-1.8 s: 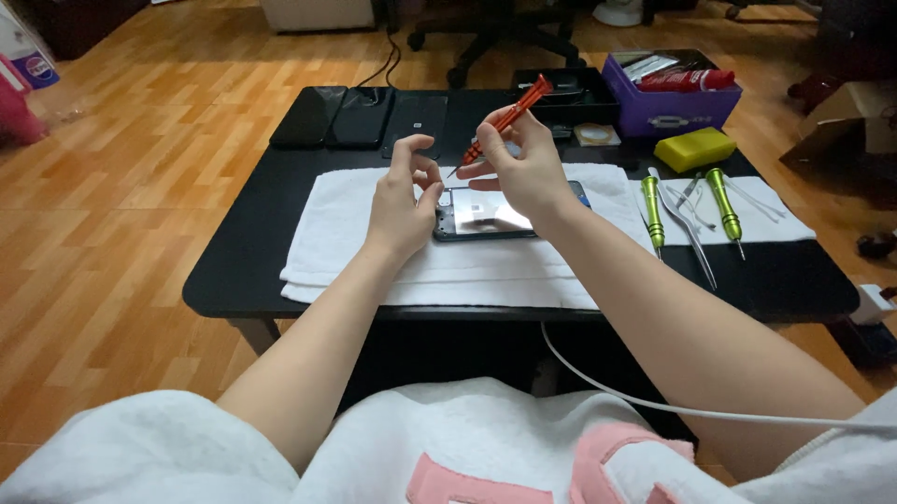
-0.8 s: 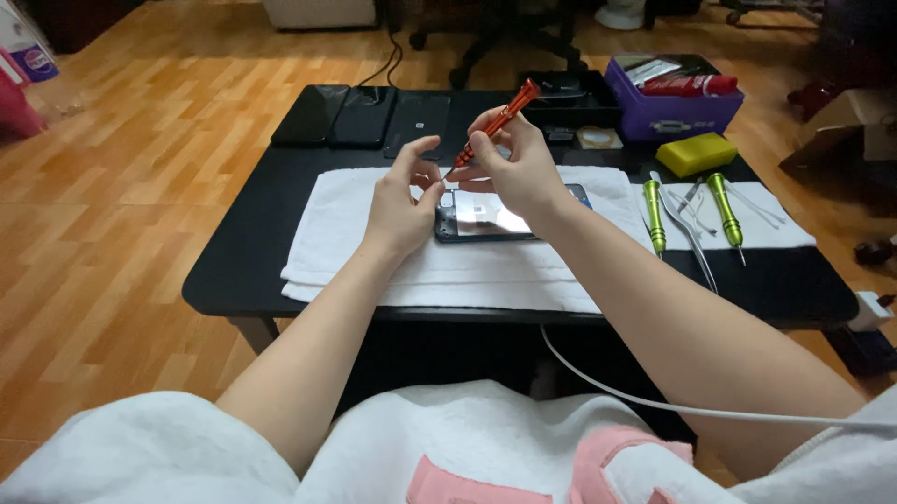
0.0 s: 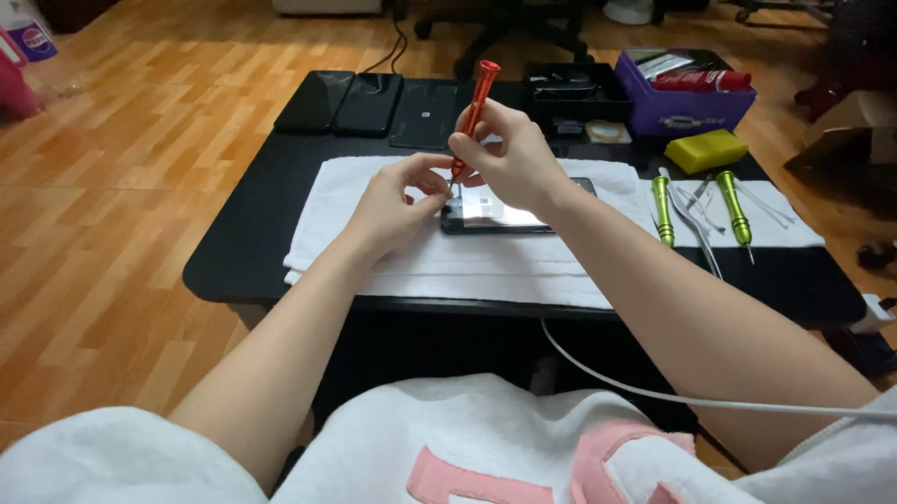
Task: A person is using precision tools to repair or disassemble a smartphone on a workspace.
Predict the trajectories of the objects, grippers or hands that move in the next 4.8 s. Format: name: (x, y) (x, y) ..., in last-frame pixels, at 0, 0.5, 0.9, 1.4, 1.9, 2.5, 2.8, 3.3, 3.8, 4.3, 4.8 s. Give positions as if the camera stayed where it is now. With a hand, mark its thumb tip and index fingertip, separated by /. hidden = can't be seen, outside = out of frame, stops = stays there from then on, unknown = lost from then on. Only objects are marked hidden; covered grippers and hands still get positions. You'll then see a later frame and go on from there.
red precision screwdriver: (472, 120) (465, 125) (497, 128) (484, 133) (465, 135) (455, 136) (459, 132) (469, 223) (437, 139) stops
left hand: (439, 202)/(457, 161) (417, 205)/(444, 159) (425, 205)/(450, 158) (416, 209)/(439, 161) (415, 211)/(439, 166) (413, 203)/(437, 167) (456, 219)/(477, 158) (479, 162)/(513, 75) (505, 129)/outside outside outside
right hand: (454, 138)/(451, 134) (447, 144)/(445, 137) (472, 134)/(479, 133) (465, 142)/(466, 139) (448, 155)/(444, 149) (441, 159)/(436, 152) (447, 161)/(439, 132) (464, 245)/(465, 171) (439, 165)/(427, 72) (426, 175)/(426, 85) (437, 164)/(424, 84)

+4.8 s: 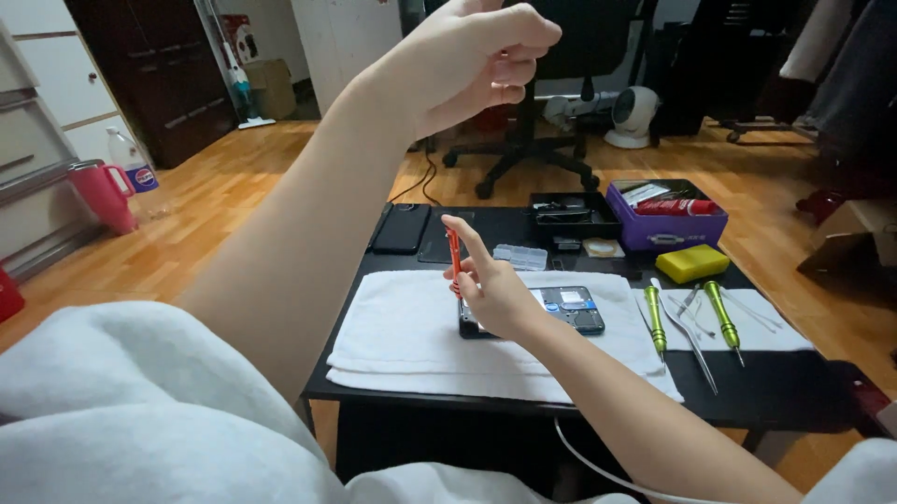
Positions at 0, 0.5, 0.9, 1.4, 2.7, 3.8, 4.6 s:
left hand: (553, 42)/(543, 59) (559, 53)/(542, 69) (538, 77)/(545, 0) (418, 272)/(428, 248) (444, 313)/(459, 296) stops

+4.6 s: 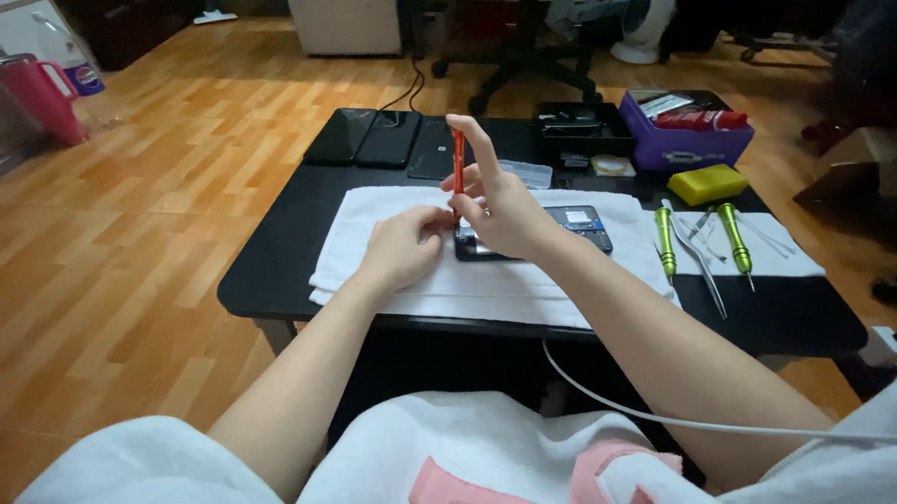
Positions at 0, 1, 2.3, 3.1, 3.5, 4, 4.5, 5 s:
red precision screwdriver: (458, 174) (462, 175) (443, 179) (457, 184) (451, 179) (502, 182) (572, 192) (576, 189)
left hand: (439, 240)/(458, 222) (439, 239)/(458, 220) (439, 239)/(452, 222) (439, 240)/(455, 224) (455, 241)/(459, 225) (463, 253)/(461, 210) (437, 218)/(455, 205) (494, 207)/(493, 179)
right hand: (453, 201)/(452, 121) (450, 200)/(461, 118) (448, 203)/(432, 125) (446, 209)/(447, 129) (452, 209)/(442, 127) (480, 205)/(525, 127) (552, 196)/(559, 173) (551, 197)/(544, 198)

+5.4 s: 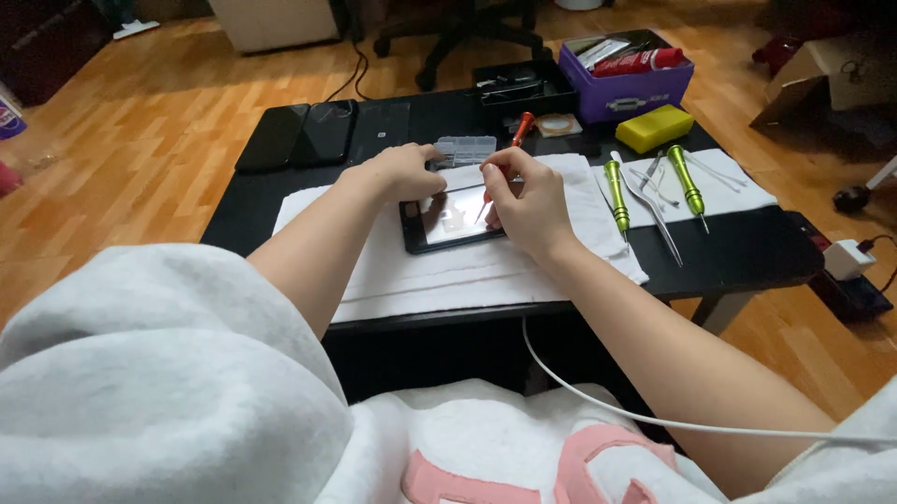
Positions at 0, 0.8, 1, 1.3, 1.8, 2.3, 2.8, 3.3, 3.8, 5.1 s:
left hand: (440, 190)/(436, 159) (442, 188)/(441, 164) (446, 183)/(443, 165) (431, 173)/(442, 166) (437, 169)/(443, 166) (437, 168)/(442, 165) (447, 161)/(442, 160) (442, 163)/(442, 157) (439, 164)/(447, 154) (424, 162)/(435, 150)

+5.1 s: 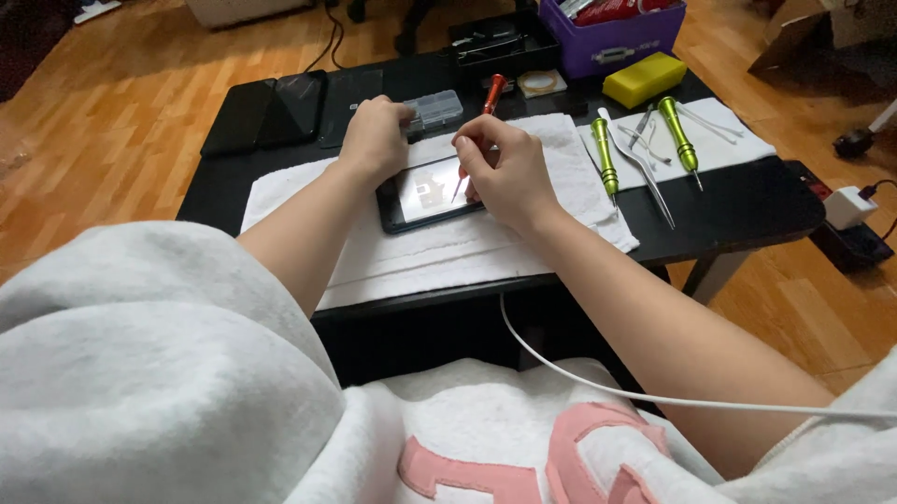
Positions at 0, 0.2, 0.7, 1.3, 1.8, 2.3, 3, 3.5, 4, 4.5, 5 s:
red precision screwdriver: (481, 126) (481, 125) (480, 127) (481, 126) (481, 126) (482, 125) (480, 130) (473, 97) (437, 122) stops
left hand: (399, 134)/(411, 120) (405, 132)/(412, 115) (408, 138)/(413, 124) (411, 140)/(420, 130) (417, 149)/(421, 127) (407, 135)/(418, 130) (398, 125)/(415, 117) (383, 186)/(386, 193) stops
right hand: (458, 142)/(451, 144) (458, 141)/(453, 147) (457, 143)/(450, 145) (458, 143)/(451, 144) (459, 142)/(454, 150) (459, 144)/(452, 143) (460, 144)/(475, 95) (431, 112)/(442, 122) (402, 132)/(406, 138) (403, 137)/(407, 140) (401, 143)/(402, 143)

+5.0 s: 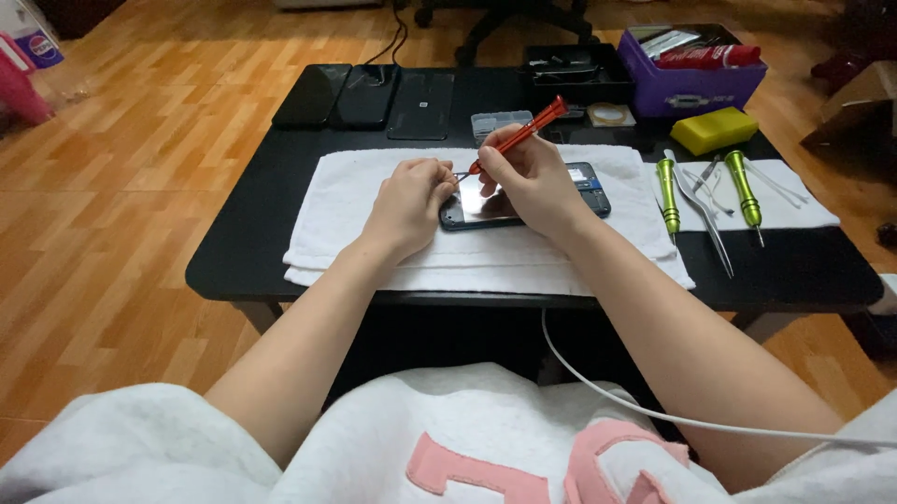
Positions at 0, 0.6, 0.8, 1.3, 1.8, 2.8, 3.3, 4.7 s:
red precision screwdriver: (514, 137) (511, 138) (514, 140) (509, 138) (494, 125) (465, 113) (462, 120) (454, 139)
left hand: (451, 183)/(452, 190) (451, 184)/(451, 192) (449, 185)/(451, 192) (449, 188)/(453, 193) (445, 188)/(452, 190) (454, 197)/(451, 196) (455, 199)/(458, 197) (435, 202)/(456, 200)
right hand: (480, 147)/(479, 149) (476, 151)/(474, 148) (478, 155)/(475, 150) (470, 156)/(475, 149) (464, 152)/(465, 138) (453, 161)/(451, 140) (453, 165)/(448, 143) (446, 178)/(440, 151)

